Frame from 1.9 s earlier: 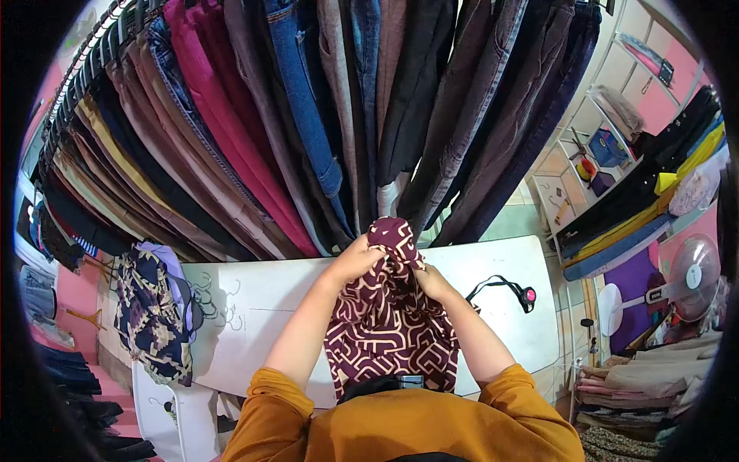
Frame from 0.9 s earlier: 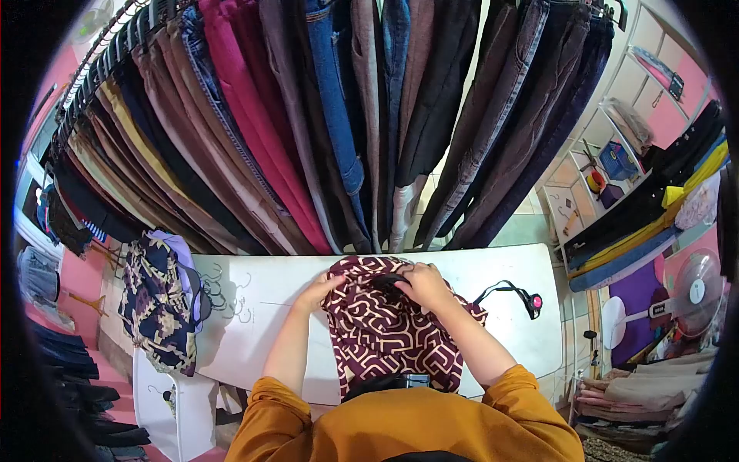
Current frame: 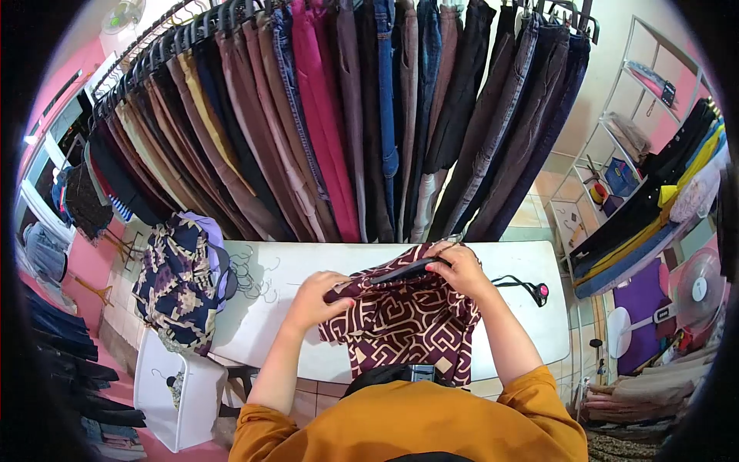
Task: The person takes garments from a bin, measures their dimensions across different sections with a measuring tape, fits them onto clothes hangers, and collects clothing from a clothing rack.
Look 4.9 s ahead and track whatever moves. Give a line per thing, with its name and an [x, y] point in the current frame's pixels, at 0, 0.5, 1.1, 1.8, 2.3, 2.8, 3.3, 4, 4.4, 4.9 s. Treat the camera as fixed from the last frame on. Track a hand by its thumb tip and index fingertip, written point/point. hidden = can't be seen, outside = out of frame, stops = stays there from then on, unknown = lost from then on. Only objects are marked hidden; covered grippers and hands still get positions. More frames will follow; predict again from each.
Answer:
maroon geometric-print shirt: [404, 323] [383, 350] [370, 360] [391, 367] [484, 409] [477, 439] [489, 444] [470, 426] stops
black clothes hanger: [410, 269] [392, 304] [402, 281] [418, 302] [437, 413] [524, 414] [529, 420] [519, 393] [510, 386] [494, 390]
left hand: [350, 297]/[346, 282] [338, 316]/[330, 306] [318, 325]/[308, 316] [321, 358]/[300, 355] [395, 412]/[354, 400] [441, 431]/[402, 438] [434, 424]/[400, 433] [441, 417]/[406, 428] [411, 420]/[393, 419] [412, 417]/[399, 407]
right hand: [429, 266]/[428, 258] [409, 299]/[383, 265] [401, 308]/[409, 286] [477, 340]/[483, 324] [585, 355]/[586, 355] [563, 407]/[571, 398] [583, 413]/[583, 412] [557, 373]/[563, 367] [534, 380]/[539, 372] [533, 378]/[539, 371]

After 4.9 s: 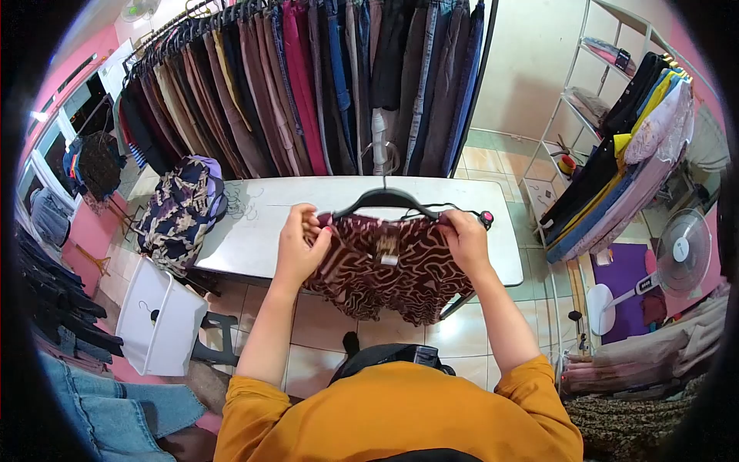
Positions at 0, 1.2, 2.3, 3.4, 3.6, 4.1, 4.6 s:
maroon geometric-print shirt: [385, 271] [349, 254] [347, 247] stops
black clothes hanger: [385, 198] [356, 172] stops
pink and black measuring tape: [486, 217] [486, 217] [489, 215] [437, 225] [445, 223] [470, 234] [469, 227]
left hand: [324, 229]/[314, 214] [316, 236]/[310, 216] [390, 230]/[397, 212] [429, 219]/[430, 222] [424, 209]/[422, 210] [374, 176]/[372, 178] [374, 175]/[373, 177]
right hand: [443, 228]/[445, 217] [381, 184]/[386, 183] [479, 214]/[488, 212] [435, 224]/[441, 222] [441, 221]/[449, 223] [461, 233]/[470, 234] [458, 228]/[468, 232]

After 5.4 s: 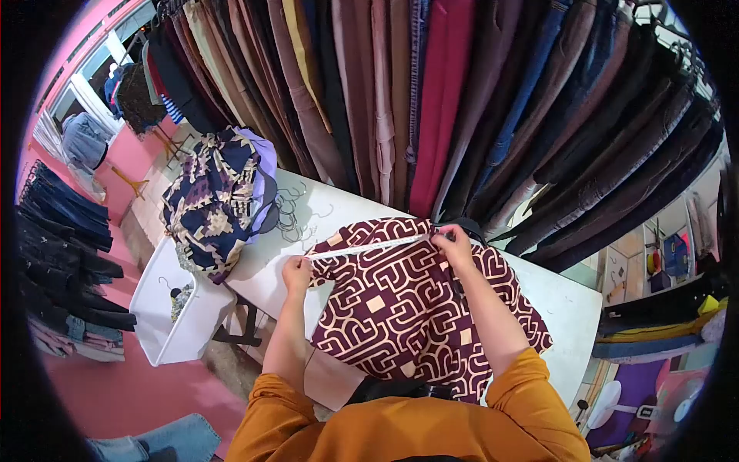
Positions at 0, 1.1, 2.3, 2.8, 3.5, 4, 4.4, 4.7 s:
maroon geometric-print shirt: [410, 306] [410, 306] [415, 303] [406, 307] [482, 322] stops
black clothes hanger: [465, 226] [465, 226] [468, 226] [463, 246] [586, 355] stops
pink and black measuring tape: [446, 236] [504, 343] [483, 271] [471, 276] [576, 375] [521, 349] [487, 353] [582, 351]
left hand: [306, 258]/[307, 261] [348, 287]/[347, 288] [354, 323]/[343, 305] [319, 335]/[312, 329] [493, 291]/[494, 266] [470, 328]/[471, 315] [472, 348]/[473, 346] [388, 300]/[388, 301]
right hand: [433, 238]/[440, 232] [497, 344]/[501, 339] [474, 276]/[478, 264] [460, 290]/[469, 274] [570, 371]/[577, 372] [514, 356]/[518, 342] [486, 361]/[489, 348] [573, 352]/[575, 349]

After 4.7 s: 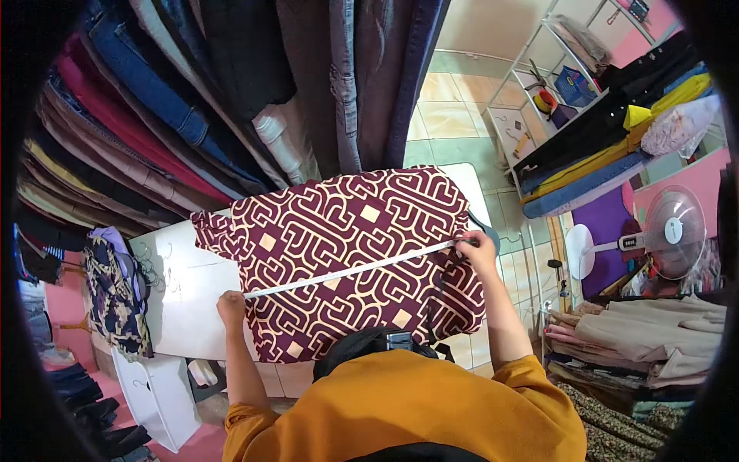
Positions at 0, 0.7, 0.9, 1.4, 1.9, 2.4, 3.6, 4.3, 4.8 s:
maroon geometric-print shirt: [352, 256] [352, 256] [352, 256] [355, 256] [298, 279] [291, 277] [208, 430] [127, 446] [86, 305]
black clothes hanger: [490, 234] [490, 234] [490, 234] [490, 234] [413, 250] [407, 251] hidden hidden [69, 263]
pink and black measuring tape: [466, 240] [457, 247] [411, 269] [521, 236] [491, 177] [446, 197] stops
left hand: [238, 294]/[239, 295] [248, 294]/[248, 293] [298, 287]/[298, 283] [296, 287]/[284, 285] [229, 328]/[227, 327] [239, 342]/[238, 341] [228, 436]/[188, 430] [135, 404]/[134, 414] [66, 318]/[68, 320]
right hand: [453, 247]/[458, 241] [449, 251]/[454, 243] [403, 279]/[407, 263] [514, 246]/[523, 231] [488, 187]/[495, 168] [447, 218]/[460, 211] outside unknown

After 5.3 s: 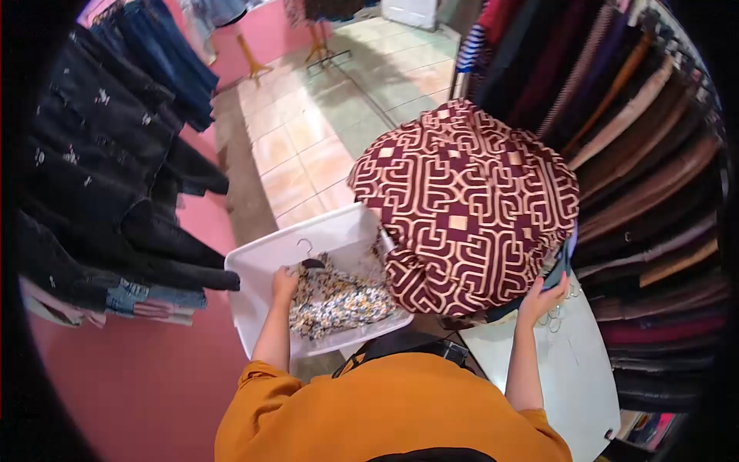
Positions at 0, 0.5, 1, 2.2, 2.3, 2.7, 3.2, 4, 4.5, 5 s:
floral blouse: [338, 303] [334, 297] [338, 303] outside outside [564, 453] [566, 402] [570, 401] [552, 393] [543, 391]
black clothes hanger: [312, 263] [313, 263] [310, 282] hidden hidden outside [623, 380] [628, 365] [598, 361] [598, 361]
left hand: [299, 271]/[291, 266] [312, 275]/[301, 260] [300, 288]/[300, 278] outside/[568, 452] [550, 460]/[558, 451] [558, 428]/[559, 422] [583, 339]/[577, 339] [602, 344]/[597, 342] [564, 391]/[574, 374] [563, 381]/[563, 380]
right hand: [545, 279]/[567, 276] [480, 275]/[494, 254] [479, 276]/[493, 255] unknown

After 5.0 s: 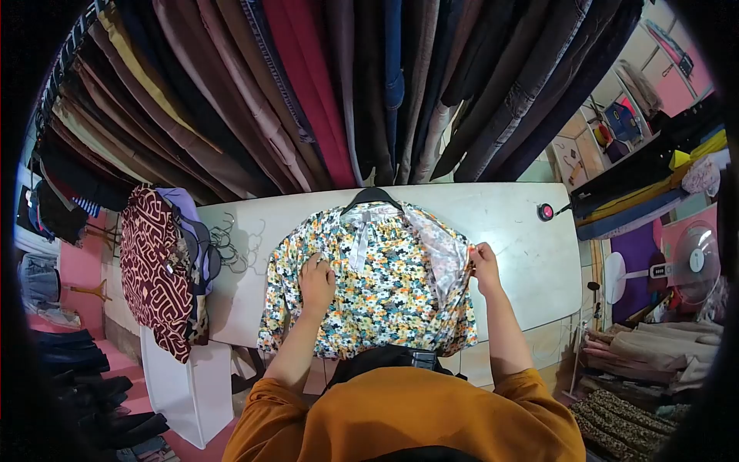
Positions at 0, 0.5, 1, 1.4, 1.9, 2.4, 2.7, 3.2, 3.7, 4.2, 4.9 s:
pink and black measuring tape: [545, 211] [545, 211] [545, 211] [545, 211] [538, 215] [398, 271] [419, 232] [442, 220] [434, 224] [391, 228] [486, 249]
black clothes hanger: [372, 195] [372, 195] [372, 195] [372, 195] [372, 195] [372, 195] [372, 195] [372, 195] [372, 195] [371, 200] [481, 216]
left hand: [331, 273]/[327, 272] [339, 279]/[329, 271] [261, 262]/[262, 262] [284, 269]/[278, 262] [356, 296]/[344, 271] [379, 272]/[384, 267] [333, 241]/[335, 241] [315, 229]/[314, 230] [313, 239]/[314, 239] [350, 334]/[323, 317] [355, 277]/[342, 255]
right hand: [469, 250]/[472, 254] [477, 241]/[482, 242] [493, 233]/[495, 234] [489, 242]/[494, 234] [531, 222]/[543, 208] [394, 282]/[396, 265] [408, 238]/[418, 230] [433, 223]/[444, 216] [425, 229]/[433, 216] [389, 243]/[392, 217] [477, 258]/[489, 240]

